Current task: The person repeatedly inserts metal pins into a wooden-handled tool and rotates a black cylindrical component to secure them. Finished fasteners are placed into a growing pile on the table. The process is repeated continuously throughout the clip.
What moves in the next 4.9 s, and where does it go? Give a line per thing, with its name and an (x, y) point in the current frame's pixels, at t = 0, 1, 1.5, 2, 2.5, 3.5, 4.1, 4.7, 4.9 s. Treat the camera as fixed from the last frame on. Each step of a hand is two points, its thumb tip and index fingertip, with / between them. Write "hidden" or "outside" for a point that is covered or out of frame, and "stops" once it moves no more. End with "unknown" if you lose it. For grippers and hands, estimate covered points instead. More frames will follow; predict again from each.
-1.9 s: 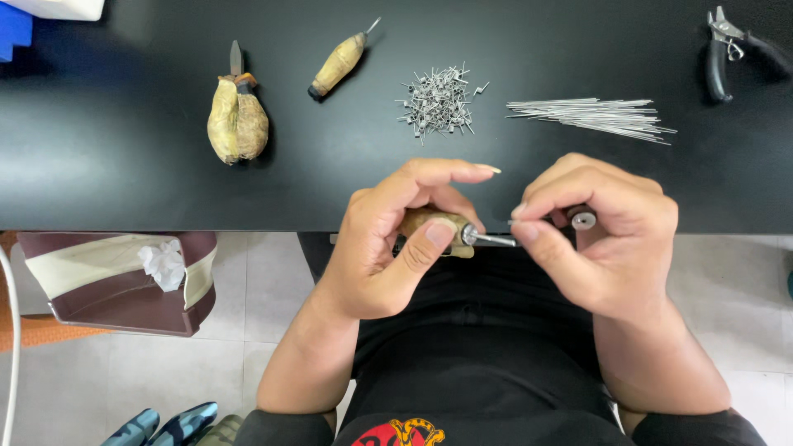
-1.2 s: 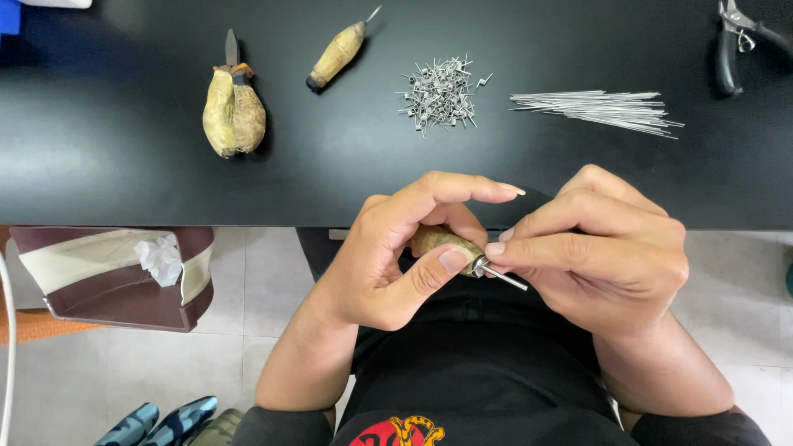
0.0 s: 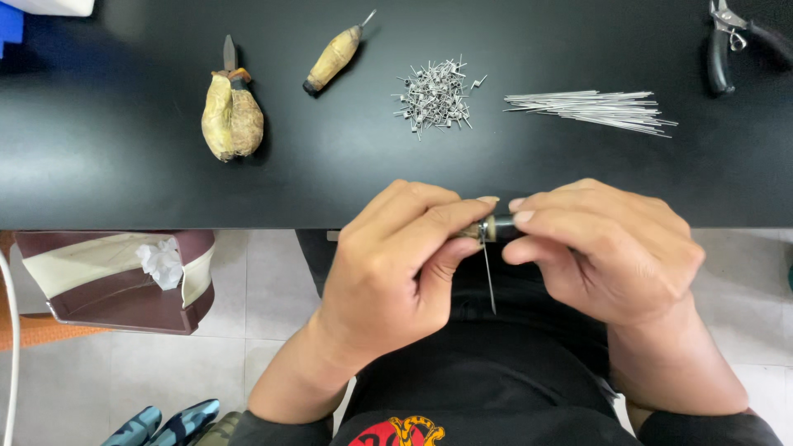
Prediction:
wooden-handled mandrel tool: (466, 230) (480, 230) (480, 225) (481, 219) (467, 209) (401, 122) (464, 232) (463, 242) (464, 243)
black cylindrical winding tool: (508, 227) (522, 218) (521, 214) (519, 208) (509, 200) hidden (584, 229) (588, 201) (589, 192)
thin metal pin: (488, 273) (488, 246) (487, 234) (495, 215) (486, 199) hidden hidden hidden hidden
thin metal pin: hidden hidden hidden hidden hidden hidden (504, 240) (488, 265) (490, 268)
left hand: (471, 234)/(486, 206) (463, 206)/(503, 197) (452, 193)/(502, 189) (450, 193)/(498, 185) (448, 196)/(450, 234) (413, 115)/(407, 98) (468, 233)/(508, 179) (474, 248)/(510, 191) (478, 252)/(511, 194)
right hand: (509, 243)/(525, 220) (548, 197)/(554, 255) (549, 187)/(553, 251) (542, 183)/(540, 249) (528, 178)/(526, 237) (594, 97)/(601, 100) (509, 221)/(518, 229) (507, 223)/(505, 251) (515, 216)/(506, 256)

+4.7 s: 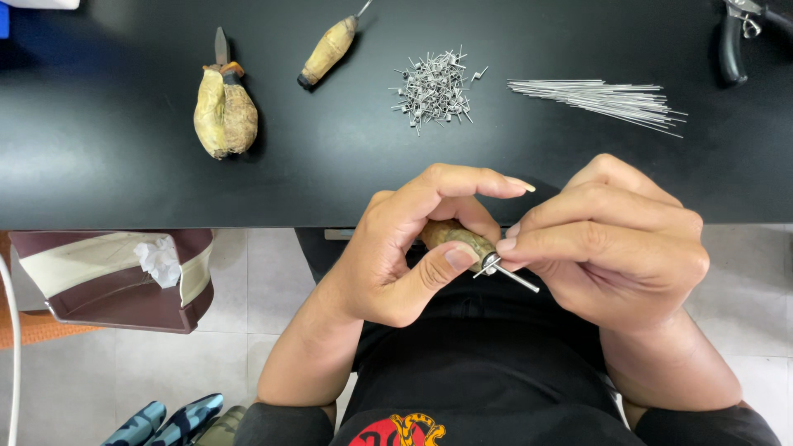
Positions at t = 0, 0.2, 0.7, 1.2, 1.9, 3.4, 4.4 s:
wooden-handled mandrel tool: (461, 244) (462, 245) (465, 205) (450, 176) (473, 195) (484, 201) (471, 187)
black cylindrical winding tool: (592, 200) (593, 190) (597, 166) (532, 165) (521, 189) (528, 185) (514, 180)
thin metal pin: (487, 266) (489, 269) (510, 152) (478, 144) (496, 235) hidden (490, 178)
left hand: (472, 251)/(510, 189) (476, 255)/(511, 192) (464, 199)/(495, 176) (455, 171)/(476, 159) (481, 205)/(494, 171) (454, 167)/(511, 166) (464, 179)/(458, 201)
right hand: (507, 222)/(505, 252) (516, 215)/(506, 257) (554, 181)/(567, 136) (544, 156)/(536, 176) (519, 195)/(537, 186) (556, 163)/(530, 219) (531, 155)/(507, 212)

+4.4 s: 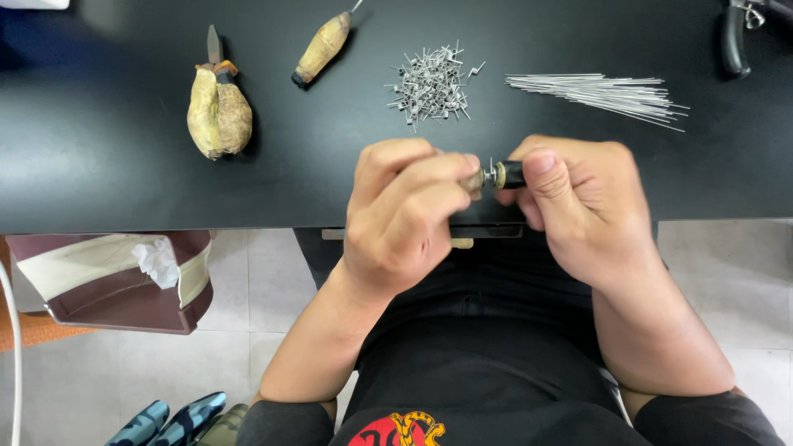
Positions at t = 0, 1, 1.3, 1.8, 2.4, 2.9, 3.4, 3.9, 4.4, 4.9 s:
wooden-handled mandrel tool: (471, 182) (384, 111) (421, 165) (447, 227) (451, 224) (450, 221) (460, 231) (461, 187) (471, 202) (479, 203)
black cylindrical winding tool: (514, 175) (605, 134) (633, 122) hidden hidden hidden hidden (533, 183) (524, 196) (521, 197)
thin metal pin: hidden (557, 69) (543, 111) (503, 223) (504, 226) (504, 221) (515, 209) (476, 126) (490, 156) (495, 167)
left hand: (463, 174)/(457, 197) (394, 101)/(399, 75) (435, 162)/(449, 111) (450, 229)/(486, 159) (455, 232)/(486, 158) (459, 232)/(485, 169) (466, 235)/(509, 220) (453, 180)/(481, 156) (471, 197)/(492, 183) (468, 202)/(472, 196)
right hand: (532, 149)/(508, 208) (596, 78)/(615, 85) (579, 99)/(566, 110) (519, 176)/(521, 212) (524, 171)/(521, 217) (528, 168)/(518, 210) (528, 178)/(527, 199) (510, 191)/(517, 161) (515, 187)/(497, 204) (529, 202)/(523, 173)

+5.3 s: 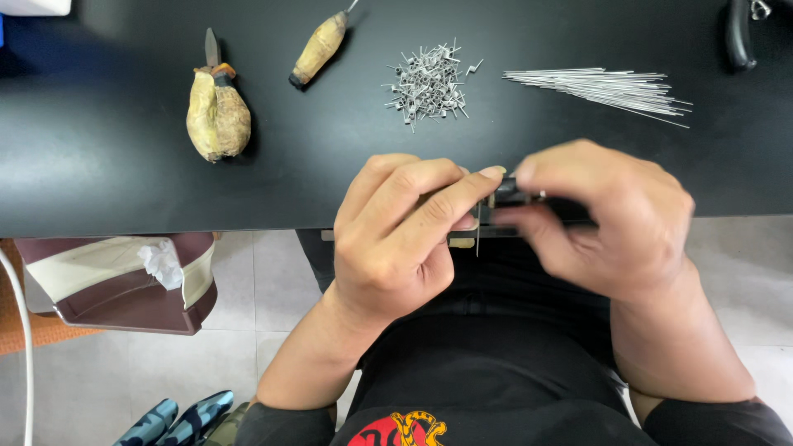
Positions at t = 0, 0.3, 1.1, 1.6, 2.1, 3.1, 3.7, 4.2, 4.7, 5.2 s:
wooden-handled mandrel tool: (473, 209) (478, 216) (461, 196) (470, 186) (421, 162) (387, 132) (452, 219) (454, 239) (458, 233) (454, 197)
black cylindrical winding tool: (514, 191) (520, 195) (517, 186) (520, 177) (552, 127) hidden (611, 191) (609, 200) (608, 210) (524, 190)
thin metal pin: (478, 230) (481, 215) (489, 177) (489, 187) (455, 151) hidden hidden hidden hidden hidden
thin metal pin: hidden hidden hidden hidden hidden hidden (523, 195) (488, 253) (512, 195) (469, 140)
left hand: (455, 179)/(494, 174) (458, 180)/(502, 173) (447, 173)/(465, 183) (461, 175)/(464, 182) (432, 158)/(418, 131) (395, 130)/(407, 93) (457, 222)/(492, 169) (471, 242)/(506, 187) (461, 229)/(496, 206) (446, 188)/(473, 167)
right hand: (521, 194)/(521, 177) (542, 161)/(554, 242) (522, 196)/(516, 169) (516, 180)/(505, 171) (551, 145)/(529, 120) (580, 72)/(597, 85) (519, 181)/(533, 184) (498, 217)/(495, 245) (533, 183)/(546, 179) (530, 167)/(516, 167)

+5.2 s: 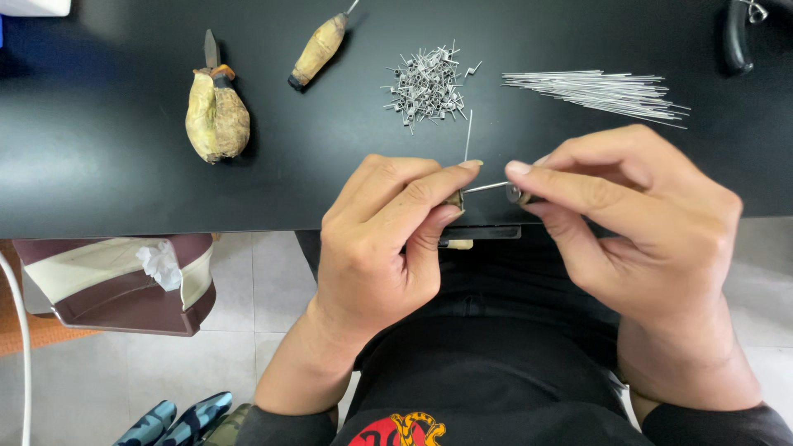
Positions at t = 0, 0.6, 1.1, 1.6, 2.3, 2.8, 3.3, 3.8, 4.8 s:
wooden-handled mandrel tool: (454, 199) (466, 220) (477, 220) (470, 206) (477, 213) (474, 214) (464, 200) (417, 159) (388, 139)
black cylindrical winding tool: (523, 193) (504, 217) (518, 207) (514, 200) (516, 194) (517, 193) (508, 189) (607, 106) hidden
thin metal pin: (468, 144) (488, 175) (484, 173) (480, 170) (483, 216) (483, 202) (483, 188) (447, 141) hidden
left hand: (445, 191)/(472, 170) (466, 216)/(485, 197) (468, 214)/(481, 204) (461, 205)/(460, 206) (443, 180)/(496, 177) (446, 181)/(496, 175) (451, 191)/(452, 217) (435, 152)/(425, 135) (398, 137)/(402, 103)
right hand: (530, 170)/(515, 170) (513, 210)/(510, 211) (543, 214)/(527, 209) (533, 210)/(525, 200) (539, 162)/(519, 229) (538, 154)/(529, 231) (524, 155)/(530, 226) (581, 112)/(583, 102) (574, 78)/(585, 88)

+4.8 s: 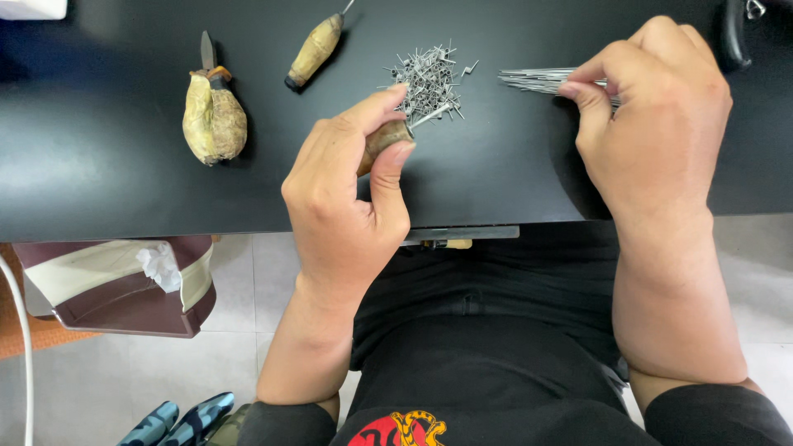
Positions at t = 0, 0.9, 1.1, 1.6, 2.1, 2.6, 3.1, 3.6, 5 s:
wooden-handled mandrel tool: (385, 138) (414, 198) (411, 200) (440, 202) (451, 232) (453, 228) (449, 199) (468, 219) (464, 204)
black cylindrical winding tool: hidden (597, 156) (569, 174) (571, 177) (560, 182) (549, 186) (538, 190) (502, 215) (509, 201)
thin metal pin: hidden (508, 140) (488, 171) (497, 189) (482, 243) (480, 246) (472, 137) (489, 174) (495, 263)
left hand: (395, 135)/(399, 101) (492, 237)/(469, 153) (486, 193)/(478, 161) (432, 207)/(471, 141) (460, 228)/(482, 171) (471, 237)/(484, 186) (447, 191)/(471, 165) (474, 221)/(487, 197) (459, 211)/(451, 211)
right hand: (573, 74)/(584, 85) (522, 144)/(530, 155) (493, 170)/(499, 171) (497, 184)/(502, 185) (503, 196)/(490, 235) (518, 204)/(495, 230) (517, 195)/(517, 160) (519, 212)/(502, 212) (529, 173)/(522, 194)

